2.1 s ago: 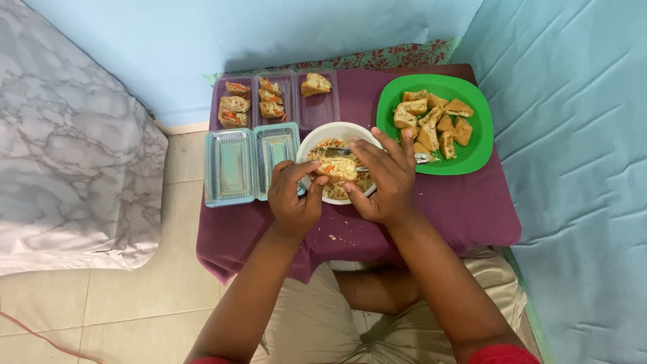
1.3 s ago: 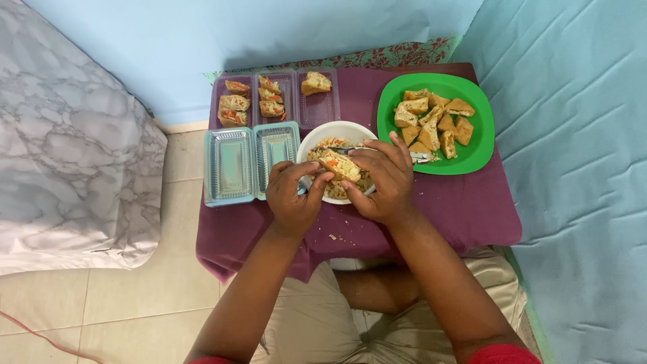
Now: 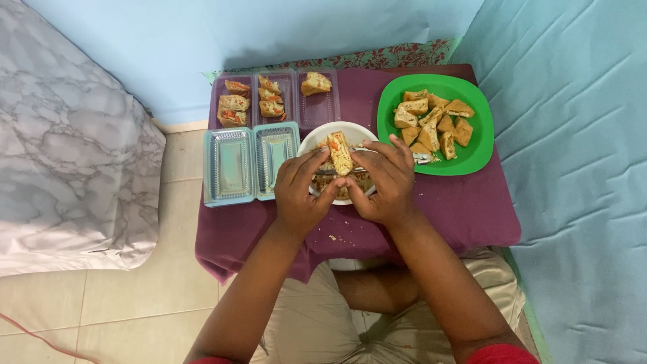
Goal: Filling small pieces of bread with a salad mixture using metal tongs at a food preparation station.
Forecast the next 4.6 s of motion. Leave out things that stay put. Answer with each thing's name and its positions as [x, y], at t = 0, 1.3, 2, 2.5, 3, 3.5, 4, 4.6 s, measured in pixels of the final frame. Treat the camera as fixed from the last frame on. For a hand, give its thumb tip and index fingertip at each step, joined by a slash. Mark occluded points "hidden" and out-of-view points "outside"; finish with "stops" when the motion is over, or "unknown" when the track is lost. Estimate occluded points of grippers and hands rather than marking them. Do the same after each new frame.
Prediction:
stuffed golden bread piece: [340, 154] [338, 171] stops

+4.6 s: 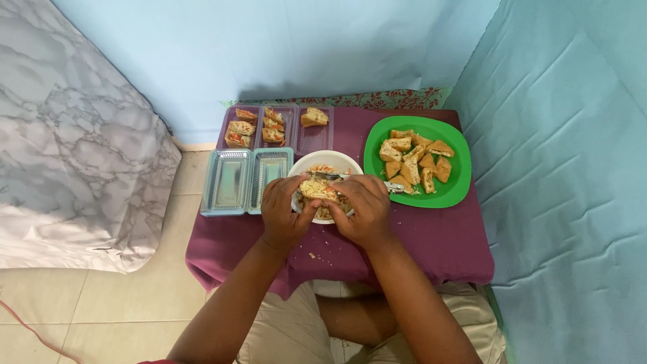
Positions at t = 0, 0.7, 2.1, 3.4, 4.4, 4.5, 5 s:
left hand: [321, 199]/[305, 176] [321, 201]/[309, 183] [332, 212]/[311, 182] [322, 225]/[316, 191] [322, 216]/[313, 188] [323, 217]/[311, 190] [320, 210]/[308, 191]
right hand: [327, 200]/[330, 184] [328, 199]/[336, 191] [323, 204]/[329, 199] [317, 212]/[326, 179] [316, 208]/[330, 179] stops

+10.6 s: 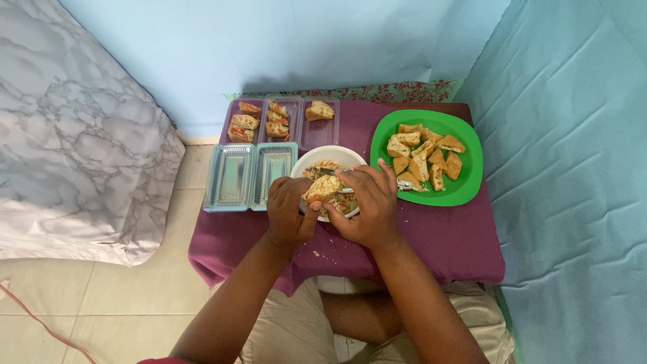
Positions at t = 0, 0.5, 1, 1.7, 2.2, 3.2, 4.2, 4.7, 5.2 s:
stuffed golden bread piece: [322, 188] [324, 189] [324, 190] [326, 188] [326, 187] [332, 192] [332, 185] stops
left hand: [319, 204]/[314, 186] [320, 205]/[316, 186] [323, 206]/[316, 186] [330, 203]/[317, 183] [310, 206]/[318, 169] [314, 208]/[326, 177] [334, 205]/[325, 170] [323, 194]/[318, 162] [325, 193]/[313, 157]
right hand: [322, 203]/[335, 172] [320, 203]/[336, 171] [320, 203]/[334, 173] [325, 198]/[338, 174] [327, 199]/[338, 172] [328, 206]/[341, 173] [326, 200]/[346, 183] stops

